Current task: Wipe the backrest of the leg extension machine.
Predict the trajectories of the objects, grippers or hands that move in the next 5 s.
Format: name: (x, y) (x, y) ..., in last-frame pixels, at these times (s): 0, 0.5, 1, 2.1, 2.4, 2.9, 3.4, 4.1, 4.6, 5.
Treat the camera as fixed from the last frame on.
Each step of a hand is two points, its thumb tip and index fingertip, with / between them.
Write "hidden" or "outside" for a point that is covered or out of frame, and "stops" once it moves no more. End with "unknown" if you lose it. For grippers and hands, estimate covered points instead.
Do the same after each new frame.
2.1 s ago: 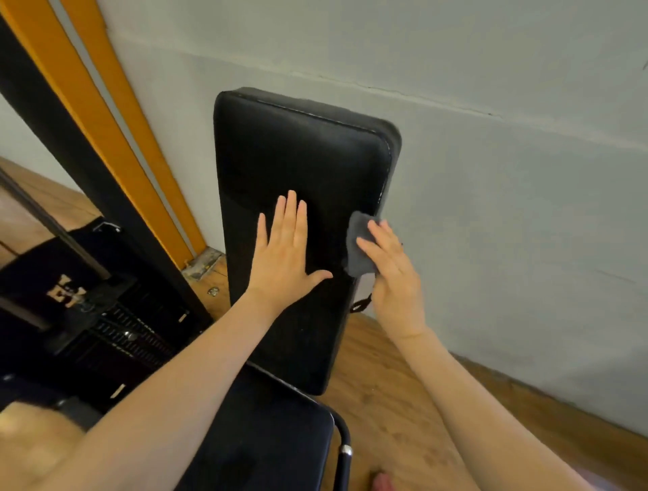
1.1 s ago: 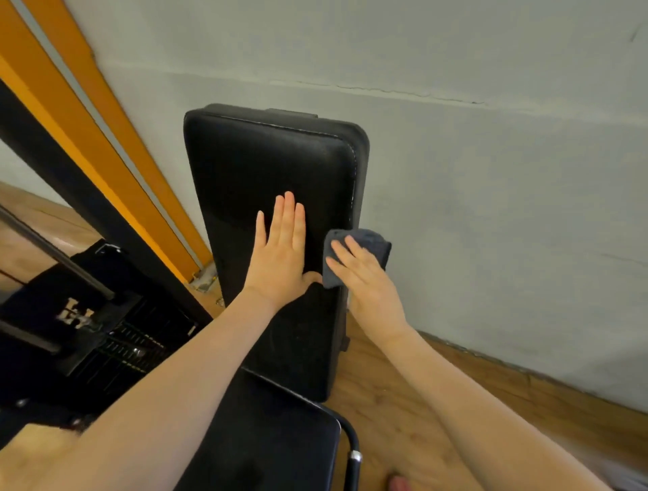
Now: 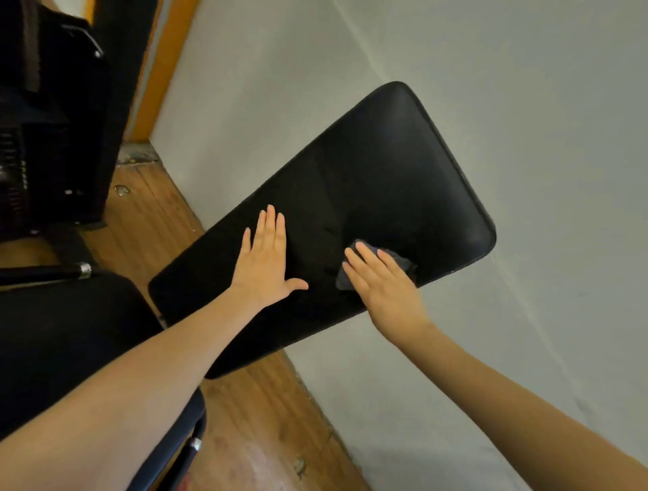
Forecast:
folded gray cleaning cloth: (373, 267) (319, 157) (352, 284) (379, 269) (412, 214) (425, 201) (367, 264) (336, 252) (318, 249) (291, 195)
left hand: (309, 279)/(275, 210) (308, 277)/(272, 212) (307, 276)/(272, 211) (305, 278)/(266, 215) (306, 280)/(267, 216) (305, 280)/(266, 215) (304, 281)/(267, 215) (300, 280)/(264, 217) (298, 293)/(254, 230) (296, 299)/(243, 248)
right hand: (373, 301)/(351, 264) (310, 170)/(291, 143) (360, 318)/(336, 288) (394, 290)/(361, 265) (406, 243)/(393, 211) (435, 221)/(420, 193) (366, 303)/(355, 264) (337, 276)/(315, 257) (308, 269)/(287, 240) (295, 213)/(262, 191)

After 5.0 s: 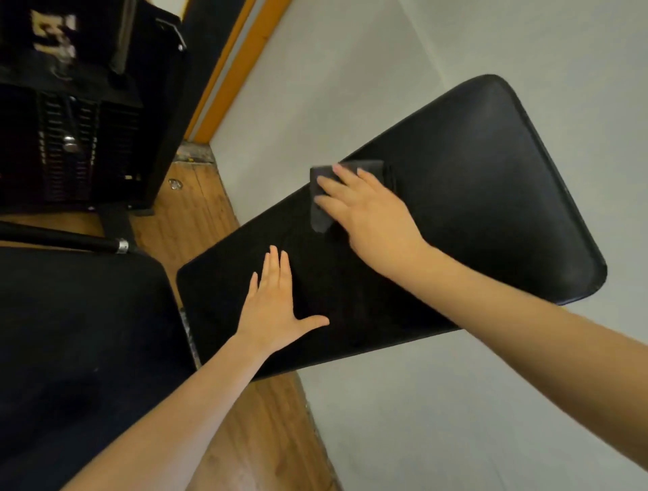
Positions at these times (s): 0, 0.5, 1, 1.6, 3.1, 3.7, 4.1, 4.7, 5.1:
folded gray cleaning cloth: (347, 191) (364, 318) (313, 192) (345, 300) (359, 325) (363, 326) (339, 324) (324, 327) (303, 312)
left hand: (329, 314)/(281, 247) (309, 328)/(282, 252) (307, 328)/(282, 251) (304, 327)/(280, 253) (298, 329)/(281, 254) (295, 326)/(280, 254) (293, 328)/(282, 261) (272, 327)/(280, 265) (267, 328)/(251, 256)
right hand: (348, 211)/(316, 182) (355, 344)/(333, 306) (304, 205)/(285, 183) (349, 317)/(320, 293) (356, 344)/(342, 314) (356, 342)/(348, 313) (321, 343)/(323, 317) (304, 351)/(305, 323) (297, 322)/(285, 288)

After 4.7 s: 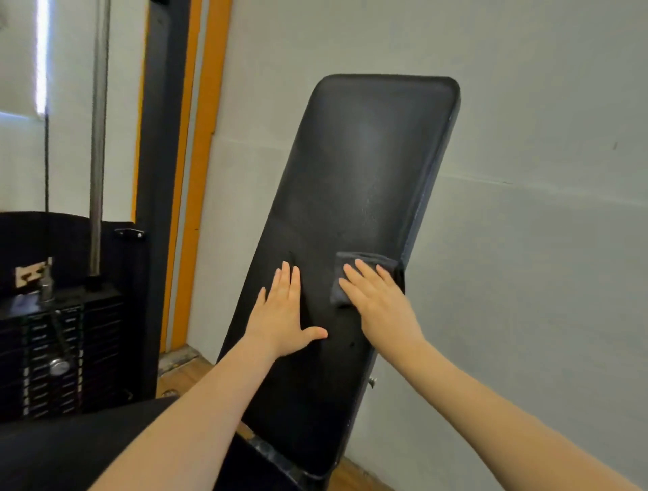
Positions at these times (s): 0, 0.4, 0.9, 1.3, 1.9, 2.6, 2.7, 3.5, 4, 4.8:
folded gray cleaning cloth: (364, 276) (336, 266) (284, 236) (342, 278) (283, 261) (290, 236) (275, 238) (318, 267) (385, 271) (357, 293)
left hand: (328, 327)/(294, 263) (324, 330)/(268, 281) (320, 332)/(256, 291) (319, 331)/(256, 292) (317, 331)/(256, 297) (314, 337)/(256, 298) (314, 338)/(256, 298) (311, 345)/(254, 304) (310, 351)/(257, 308) (315, 377)/(259, 318)
right hand: (370, 320)/(348, 288) (339, 280)/(307, 259) (278, 248)/(257, 232) (369, 307)/(335, 291) (273, 279)/(259, 248) (287, 248)/(264, 226) (264, 254)/(249, 230) (307, 276)/(291, 243) (381, 300)/(363, 267) (364, 309)/(337, 288)

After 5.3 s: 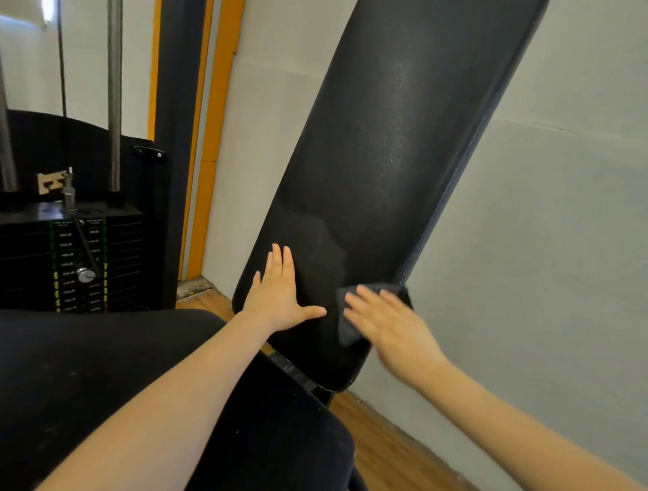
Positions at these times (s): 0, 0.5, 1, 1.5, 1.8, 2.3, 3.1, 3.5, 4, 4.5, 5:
folded gray cleaning cloth: (371, 311) (352, 364) (348, 364) (350, 305) (356, 282) (321, 357) (354, 262) (343, 317) (401, 232) (398, 234) (341, 301)
left hand: (326, 306)/(286, 243) (324, 306)/(285, 243) (308, 321)/(287, 247) (309, 326)/(286, 248) (304, 325)/(288, 249) (293, 327)/(286, 250) stops
right hand: (382, 337)/(354, 311) (363, 403)/(333, 374) (360, 419)/(328, 379) (351, 343)/(332, 306) (360, 288)/(337, 275) (317, 370)/(290, 343) (366, 288)/(343, 263) (348, 359)/(328, 317) (395, 261)/(382, 226) (402, 262)/(379, 236) (339, 308)/(312, 283)

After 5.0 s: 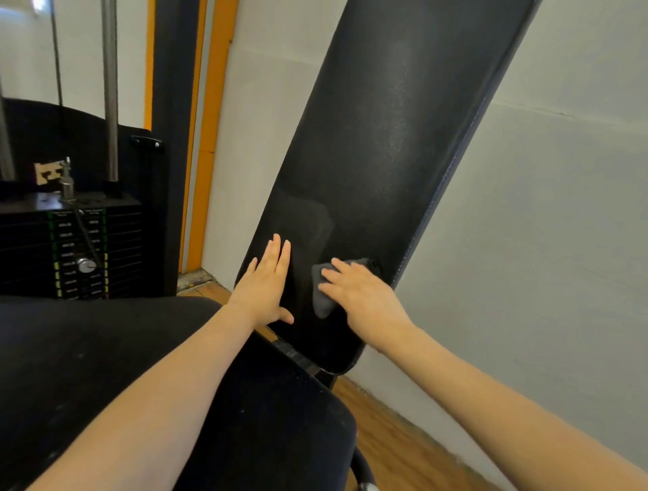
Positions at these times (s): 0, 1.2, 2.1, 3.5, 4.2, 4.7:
folded gray cleaning cloth: (342, 285) (322, 213) (307, 273) (280, 302) (244, 265) (260, 231)
left hand: (295, 314)/(288, 237) (250, 316)/(194, 278) (227, 360)/(162, 324) (225, 357)/(162, 322) stops
right hand: (340, 292)/(313, 267) (331, 232)/(307, 208) (310, 293)/(282, 274) (277, 315)/(247, 310) (245, 277)/(221, 274) (269, 235)/(243, 238)

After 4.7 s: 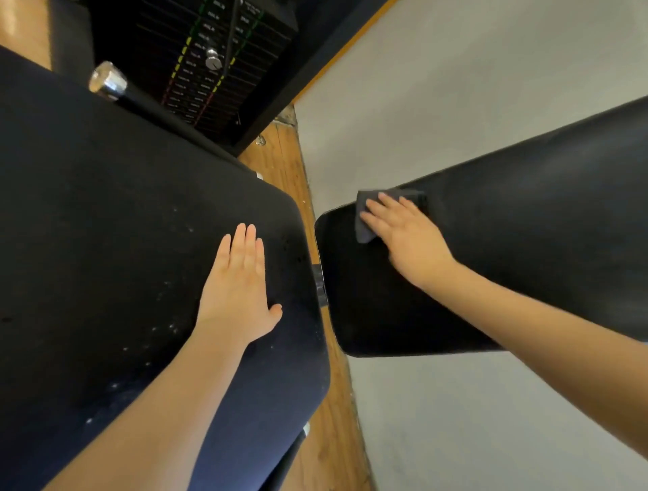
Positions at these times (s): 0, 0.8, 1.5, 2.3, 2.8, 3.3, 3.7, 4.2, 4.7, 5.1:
folded gray cleaning cloth: (388, 214) (400, 269) (397, 284) (441, 187) (416, 260) (407, 265) (521, 219) (443, 285) (440, 315) (637, 346)
left hand: (283, 294)/(254, 228) (283, 296)/(256, 228) (285, 297)/(257, 228) (285, 296)/(256, 228) (287, 295)/(258, 227) (285, 295)/(257, 228) (284, 297)/(256, 229) (283, 300)/(258, 232) (359, 315)/(345, 243) (561, 348)/(590, 237)
right hand: (392, 228)/(368, 204) (388, 286)/(374, 250) (402, 303)/(373, 271) (440, 212)/(425, 177) (410, 279)/(388, 249) (400, 288)/(383, 251) (514, 260)/(504, 212) (447, 324)/(430, 282) (436, 334)/(424, 283) (616, 370)/(630, 303)

